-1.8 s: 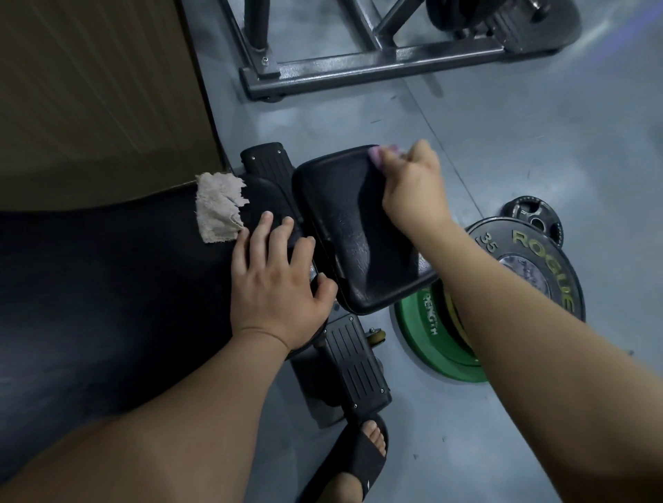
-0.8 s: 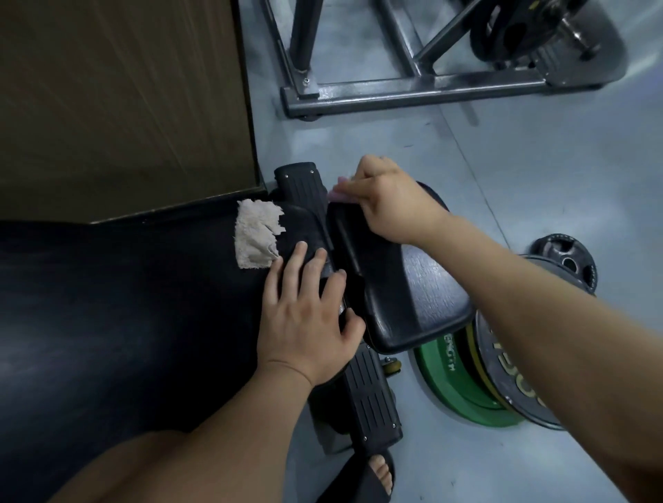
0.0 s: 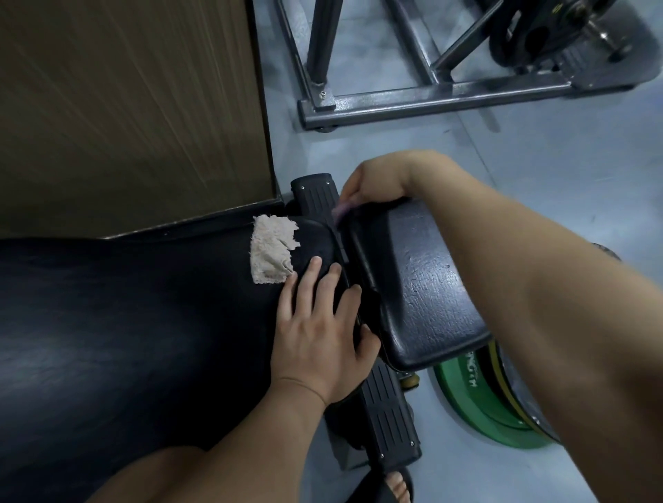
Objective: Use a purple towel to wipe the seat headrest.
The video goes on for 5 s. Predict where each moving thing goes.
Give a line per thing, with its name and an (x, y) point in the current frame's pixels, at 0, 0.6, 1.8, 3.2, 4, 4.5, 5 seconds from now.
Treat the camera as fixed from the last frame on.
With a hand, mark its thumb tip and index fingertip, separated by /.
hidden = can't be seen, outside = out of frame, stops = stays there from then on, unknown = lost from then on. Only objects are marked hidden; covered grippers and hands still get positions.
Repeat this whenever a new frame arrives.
purple towel: (341, 209) (408, 189) (492, 250) (492, 343) (462, 370) (439, 390) (405, 279)
left hand: (359, 329)/(349, 293) (361, 327)/(350, 292) (364, 329)/(352, 293) (362, 329)/(351, 296) (361, 329)/(350, 296) (362, 331)/(351, 300) (279, 258)/(285, 267)
right hand: (341, 210)/(345, 214) (403, 190)/(403, 194) (494, 244)/(481, 243) (484, 360)/(482, 330) unknown

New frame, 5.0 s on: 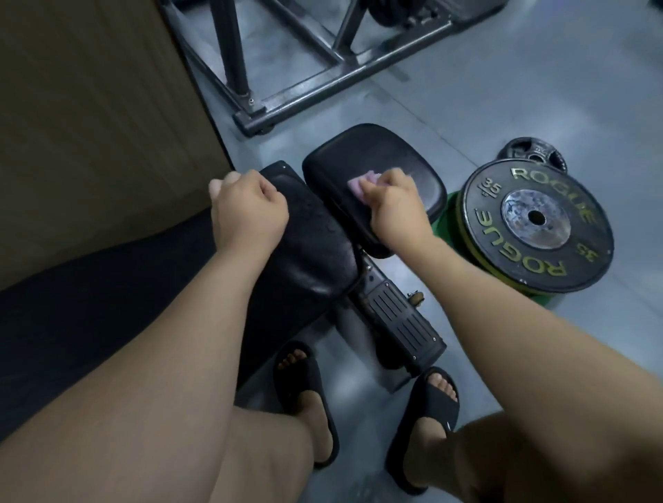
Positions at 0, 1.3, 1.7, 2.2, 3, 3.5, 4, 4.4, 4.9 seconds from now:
purple towel: (362, 184) (312, 213) (327, 228) (348, 212) (258, 192) (221, 196) (228, 275) (245, 273) (310, 276)
ragged beige cloth: hidden (215, 180) (234, 186) (238, 185) (185, 183) (176, 184) (179, 189) (191, 195) (143, 234)
left hand: (260, 188)/(268, 197) (192, 184)/(211, 170) (207, 190)/(228, 173) (216, 191)/(232, 174) (161, 191)/(178, 173) (156, 192)/(161, 174) (162, 197)/(169, 181) (180, 197)/(182, 189) (142, 255)/(152, 225)
right hand: (362, 193)/(353, 183) (318, 223)/(304, 209) (336, 237)/(320, 227) (358, 225)/(337, 214) (268, 191)/(259, 191) (241, 209)/(217, 200) (264, 281)/(218, 274) (270, 286)/(237, 274) (332, 296)/(303, 279)

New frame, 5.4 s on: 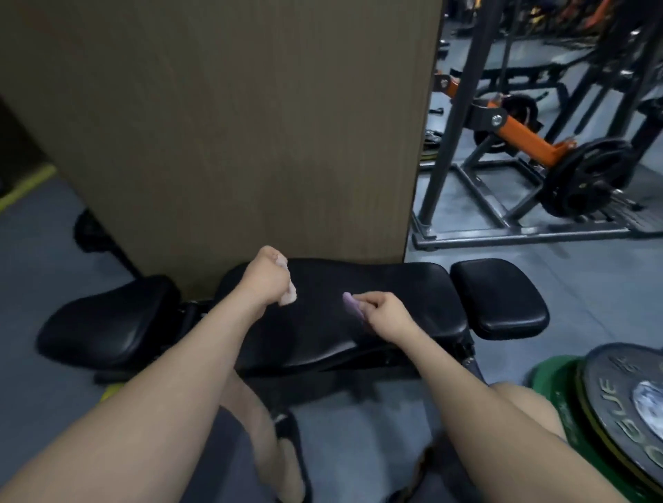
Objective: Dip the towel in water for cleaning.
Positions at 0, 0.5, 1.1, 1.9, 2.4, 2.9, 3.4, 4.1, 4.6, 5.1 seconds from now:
purple towel: (353, 305) (165, 329) outside outside outside outside outside outside hidden hidden
ragged beige cloth: (287, 292) (107, 339) outside hidden hidden hidden outside outside outside (27, 500)
left hand: (269, 276)/(282, 267) (143, 331)/(136, 331) outside outside outside outside outside outside outside outside
right hand: (358, 302)/(349, 306) (173, 333)/(159, 304) outside outside outside outside outside outside outside (37, 485)/(29, 488)

